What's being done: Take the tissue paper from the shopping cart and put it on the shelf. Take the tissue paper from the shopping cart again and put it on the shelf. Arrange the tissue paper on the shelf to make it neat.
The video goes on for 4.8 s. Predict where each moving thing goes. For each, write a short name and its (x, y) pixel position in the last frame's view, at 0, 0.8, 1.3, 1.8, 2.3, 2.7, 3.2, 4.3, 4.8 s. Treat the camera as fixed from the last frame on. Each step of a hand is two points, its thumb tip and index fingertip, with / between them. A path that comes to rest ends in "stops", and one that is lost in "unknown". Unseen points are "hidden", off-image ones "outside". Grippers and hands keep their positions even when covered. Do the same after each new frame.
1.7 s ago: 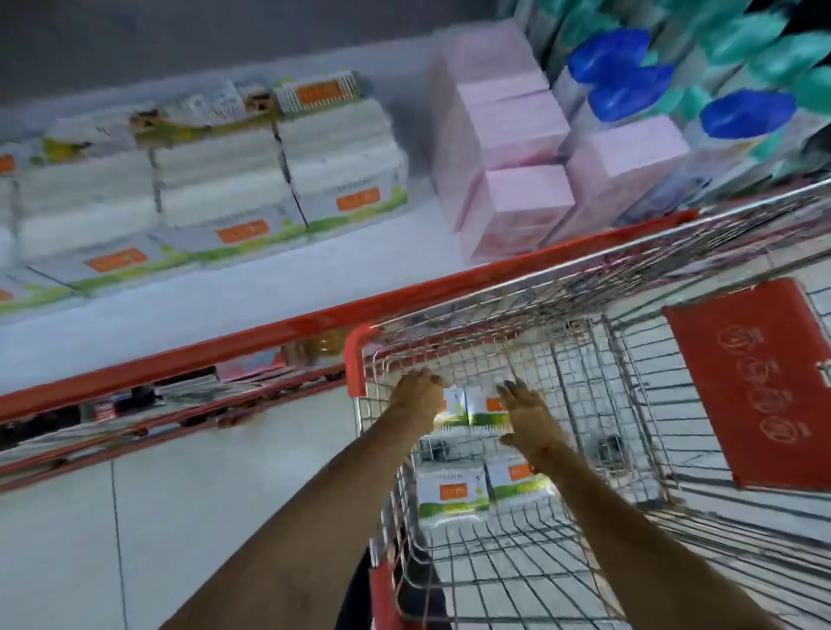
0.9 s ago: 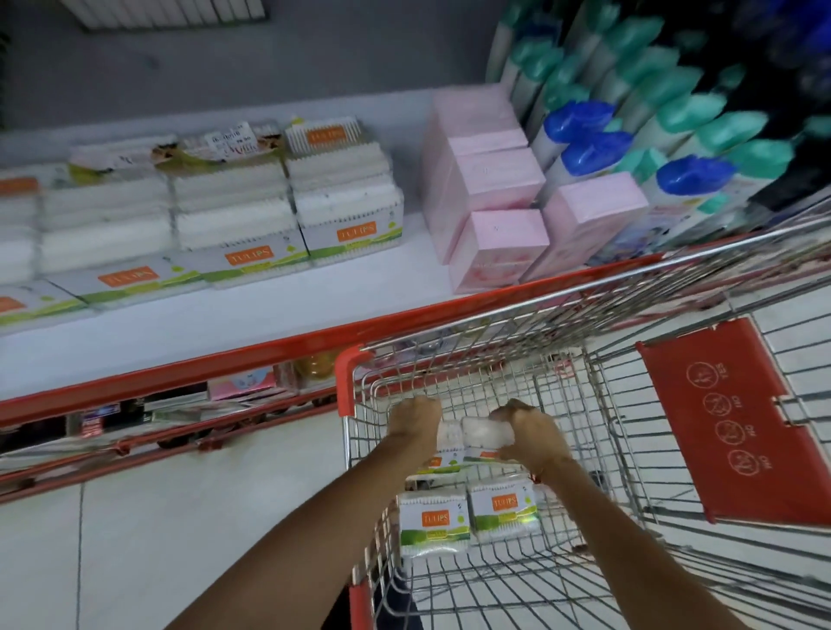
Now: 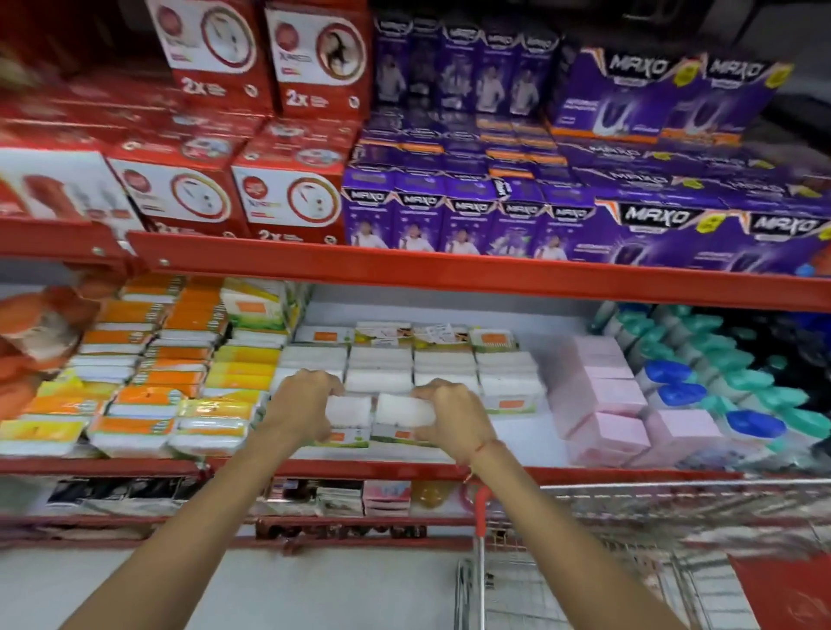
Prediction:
white tissue pack with orange and green label: (339, 420) (288, 432) stops
white tissue pack with orange and green label: (406, 418) (366, 433) (360, 435) (360, 435) (360, 435) (360, 435) (360, 435) (360, 435) (366, 428)
white tissue pack with orange and green label: outside outside outside outside outside (547, 591) (465, 447) (452, 438) (452, 438)
white tissue pack with orange and green label: outside outside outside outside outside (597, 611) (511, 445) (527, 440) (527, 440)
left hand: (331, 430)/(340, 384) (334, 438)/(342, 394) (528, 520)/(530, 516) outside outside (540, 614)/(539, 562) (448, 462)/(456, 416) (422, 420)/(407, 416) (298, 421)/(296, 435)
right hand: (411, 433)/(411, 388) (378, 438)/(375, 400) (537, 552)/(531, 546) outside outside outside/(604, 585) (522, 460)/(509, 418) (459, 436)/(461, 420) (365, 418)/(370, 431)

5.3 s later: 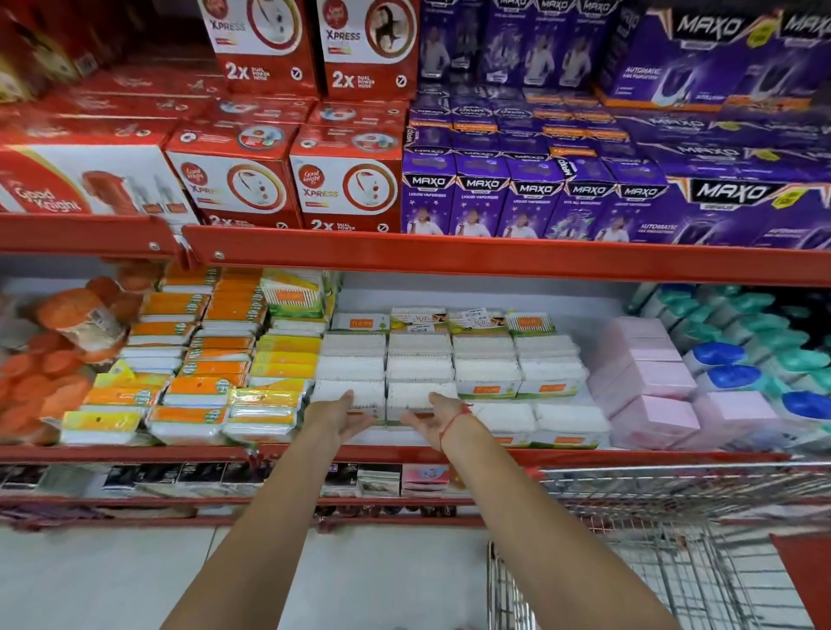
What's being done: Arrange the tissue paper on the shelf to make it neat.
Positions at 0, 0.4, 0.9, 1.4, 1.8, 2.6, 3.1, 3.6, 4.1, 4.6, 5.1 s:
white tissue pack with orange and green label: (501, 423) (501, 423) (501, 423) (500, 412) (496, 401) stops
white tissue pack with orange and green label: (570, 425) (570, 425) (570, 425) (558, 413) (554, 401) stops
left hand: (358, 395)/(351, 407) (357, 394)/(350, 408) (449, 423)/(443, 446) (499, 407)/(491, 415) (497, 398)/(490, 404) (498, 394)/(491, 403) (402, 409)/(375, 337) (379, 416)/(362, 339) (394, 426)/(373, 331) (504, 422)/(494, 338) (502, 412)/(491, 340)
right hand: (420, 397)/(424, 402) (417, 393)/(420, 397) (500, 419)/(497, 435) (555, 408)/(551, 418) (550, 396)/(544, 406) (556, 395)/(550, 409) (416, 402)/(425, 336) (397, 419)/(401, 333) (395, 419)/(406, 328) (539, 429)/(541, 332) (540, 422)/(541, 335)

